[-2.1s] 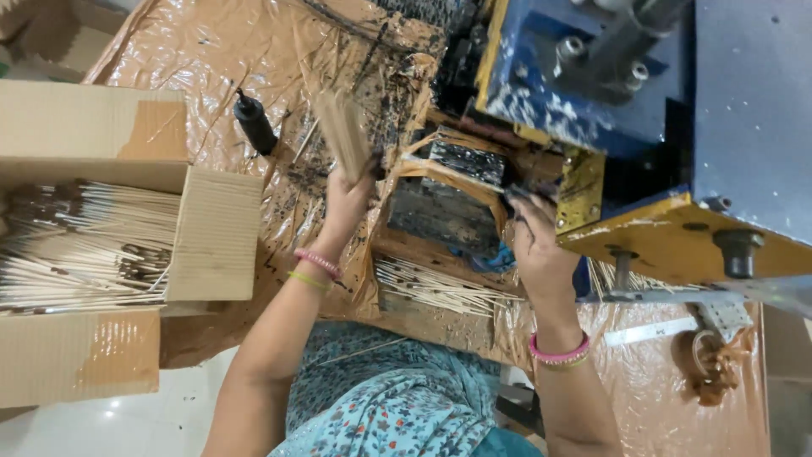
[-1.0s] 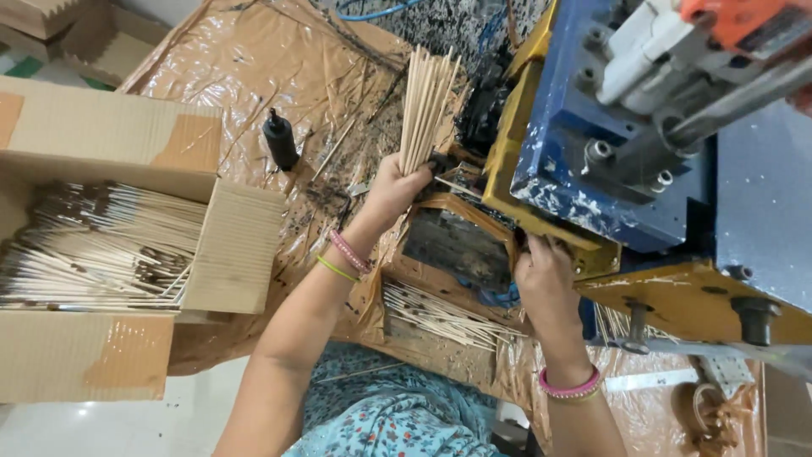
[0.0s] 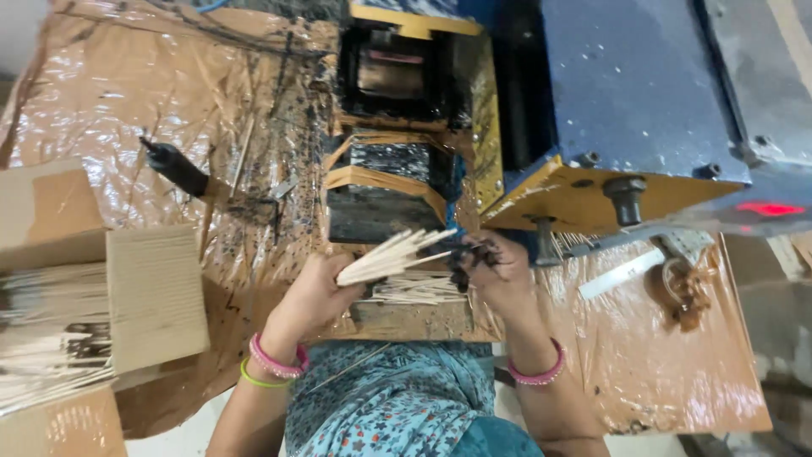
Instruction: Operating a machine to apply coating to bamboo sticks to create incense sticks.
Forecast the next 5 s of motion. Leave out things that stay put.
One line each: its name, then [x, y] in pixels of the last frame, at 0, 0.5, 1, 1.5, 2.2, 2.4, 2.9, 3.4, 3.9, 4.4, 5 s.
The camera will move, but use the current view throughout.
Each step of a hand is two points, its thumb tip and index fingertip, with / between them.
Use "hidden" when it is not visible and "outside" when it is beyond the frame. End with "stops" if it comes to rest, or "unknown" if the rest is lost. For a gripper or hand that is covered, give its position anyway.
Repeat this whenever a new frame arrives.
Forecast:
bundle of bamboo sticks: [384, 258] [322, 95] [278, 157] [390, 258] [314, 90] [300, 106] [261, 254] [294, 91] [305, 85] [303, 250] [296, 73]
single bamboo stick: [425, 259] [398, 164] [436, 182] hidden hidden hidden hidden hidden hidden hidden hidden
single bamboo stick: hidden hidden hidden [429, 261] [376, 161] [398, 158] hidden hidden hidden hidden hidden
single bamboo stick: hidden hidden hidden hidden hidden hidden hidden hidden hidden [369, 235] [388, 147]
left hand: [353, 279]/[351, 274] [342, 150]/[349, 148] [310, 195]/[318, 190] [360, 276]/[355, 264] [345, 141]/[348, 144] [337, 157]/[341, 152] [289, 267]/[296, 261] [330, 153]/[328, 162] [341, 148]/[342, 151] [315, 265]/[318, 260] [332, 130]/[334, 140]
right hand: [471, 258]/[470, 243] [459, 196]/[446, 173] [509, 225]/[507, 220] [475, 265]/[478, 245] [460, 201]/[458, 192] [469, 187]/[459, 171] [517, 265]/[529, 243] [453, 184]/[436, 173] [466, 175]/[457, 164] [530, 275]/[539, 257] [453, 174]/[436, 153]

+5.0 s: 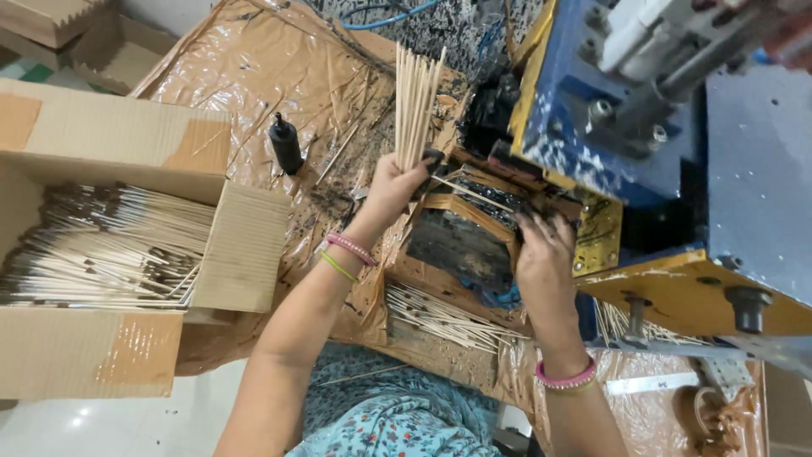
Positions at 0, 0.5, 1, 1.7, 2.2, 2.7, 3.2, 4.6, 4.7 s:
bundle of bamboo sticks: [414, 109] [404, 131] [418, 298] [433, 120] [352, 178] [441, 265] [430, 119] [439, 121] [445, 117]
single bamboo stick: hidden hidden [461, 289] [471, 197] [552, 227] hidden hidden hidden hidden
single bamboo stick: hidden hidden hidden hidden hidden [483, 286] [490, 197] hidden hidden
left hand: [427, 165]/[426, 174] [416, 183]/[421, 182] [408, 297]/[400, 301] [437, 174]/[433, 185] [383, 213]/[392, 209] [412, 283]/[411, 279] [438, 177]/[433, 188] [439, 177]/[442, 179] [446, 172]/[443, 183]
right hand: [532, 236]/[521, 213] [540, 247]/[535, 230] [555, 335]/[568, 310] [535, 255]/[530, 229] [601, 305]/[610, 296] [531, 305]/[536, 292] [543, 245]/[535, 220] [544, 237]/[532, 218] [549, 245]/[540, 216]

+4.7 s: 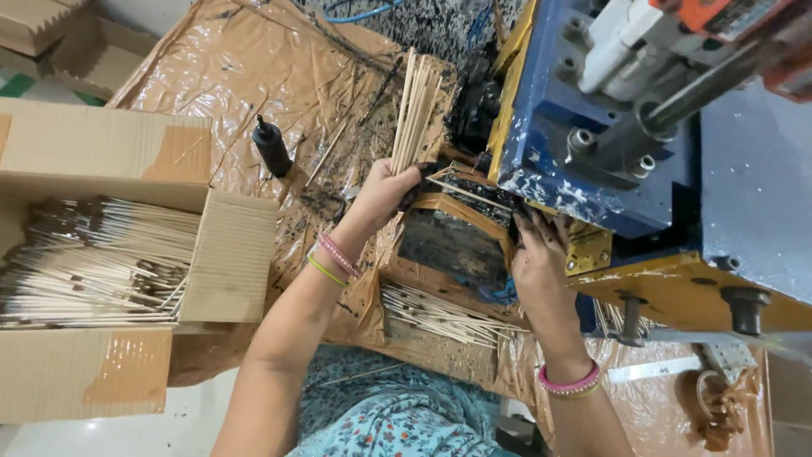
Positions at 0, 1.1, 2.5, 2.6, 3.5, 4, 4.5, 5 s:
bundle of bamboo sticks: [415, 114] [439, 264] [370, 302] [439, 309] [383, 158] [350, 266] [354, 207] [346, 255]
single bamboo stick: hidden hidden [418, 284] [459, 290] [468, 199] hidden hidden hidden
left hand: [419, 172]/[418, 184] [410, 290]/[410, 285] [377, 291]/[377, 295] [399, 297]/[392, 292] [403, 193]/[408, 193] [374, 272]/[376, 273] [367, 249]/[378, 243] [364, 266]/[373, 258]
right hand: [526, 244]/[515, 214] [529, 302]/[529, 292] [532, 333]/[539, 300] [504, 308]/[508, 285] [534, 239]/[525, 224] [569, 319]/[586, 296] [477, 300]/[476, 281] [460, 316]/[466, 284]

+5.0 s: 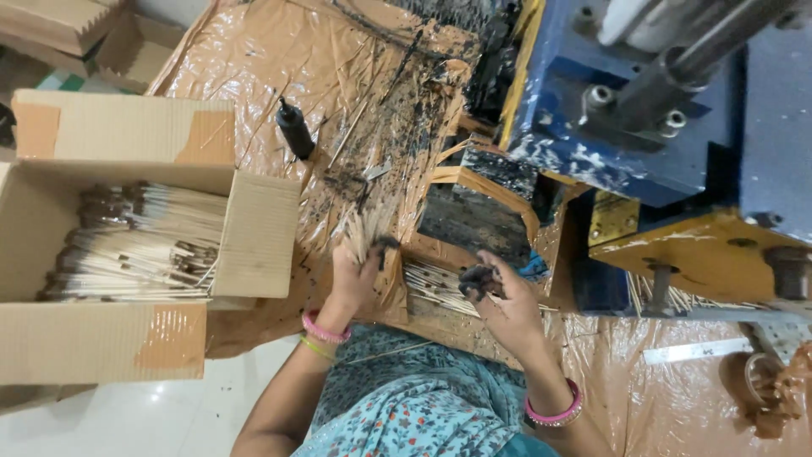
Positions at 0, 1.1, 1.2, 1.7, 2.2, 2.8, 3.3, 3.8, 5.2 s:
bundle of bamboo sticks: [359, 235] [420, 103] [420, 108] [376, 206] [422, 271] [416, 94] [351, 156] [455, 239] [405, 230]
single bamboo stick: hidden [499, 165] [461, 157] [538, 196] hidden hidden hidden hidden hidden
single bamboo stick: hidden hidden hidden hidden [459, 271] [449, 158] [544, 198] hidden hidden
left hand: [377, 245]/[387, 237] [443, 145]/[442, 153] [441, 148]/[442, 157] [386, 223]/[389, 202] [400, 278]/[392, 276] [439, 146]/[441, 148] [393, 187]/[398, 191] [433, 260]/[445, 260] [414, 252]/[422, 249]
right hand: [473, 292]/[479, 259] [555, 214]/[551, 180] [556, 216]/[557, 188] [599, 252]/[603, 241] [520, 284]/[521, 260] [539, 214]/[540, 208] [608, 267]/[610, 260] [537, 266]/[537, 251] [575, 290]/[587, 265]

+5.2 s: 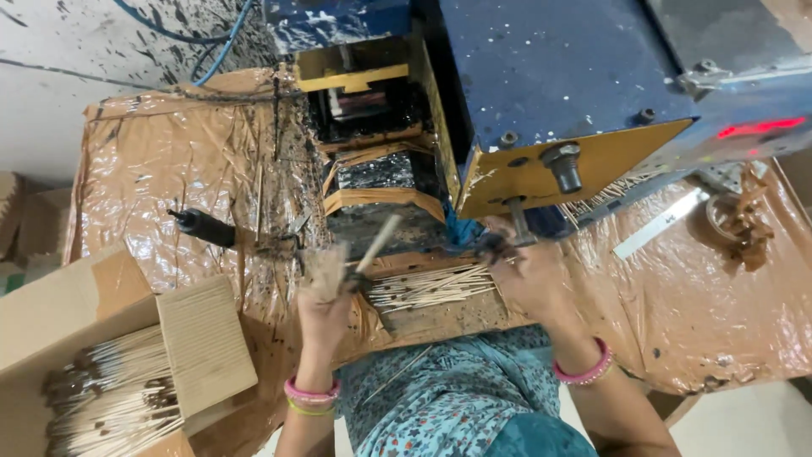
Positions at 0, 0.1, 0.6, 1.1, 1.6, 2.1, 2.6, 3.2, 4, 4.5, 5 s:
bundle of bamboo sticks: [325, 270] [390, 271] [275, 148] [291, 207] [388, 285] [276, 135] [269, 150] [388, 254] [281, 139] [265, 297] [257, 180]
single bamboo stick: [377, 245] [425, 259] [376, 171] [374, 181] hidden hidden hidden hidden hidden hidden hidden
single bamboo stick: hidden hidden hidden hidden hidden hidden hidden [417, 253] [376, 161] hidden hidden
left hand: [345, 286]/[349, 279] [370, 287]/[374, 279] [316, 178]/[320, 187] [317, 229]/[322, 214] [354, 297]/[350, 307] [318, 171]/[321, 177] [313, 179]/[321, 189] [370, 276]/[371, 273] [314, 169]/[322, 181] [302, 301]/[300, 293] [301, 213]/[313, 219]
right hand: [496, 249]/[495, 222] [461, 255]/[455, 227] [445, 178]/[425, 166] [458, 184]/[453, 175] [448, 264]/[438, 238] [437, 168]/[418, 154] [450, 170]/[435, 156] [462, 241]/[456, 221] [444, 168]/[435, 153] [567, 207]/[572, 187] [436, 189]/[423, 176]

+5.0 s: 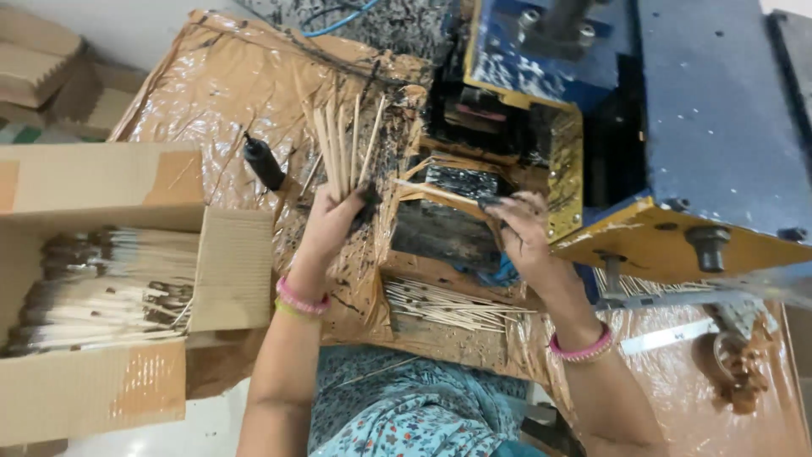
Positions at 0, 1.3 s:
bundle of bamboo sticks: [343, 150] [362, 114]
left hand: [367, 195]/[375, 205] [383, 152]/[385, 165]
right hand: [503, 224]/[499, 209] [505, 212]/[492, 186]

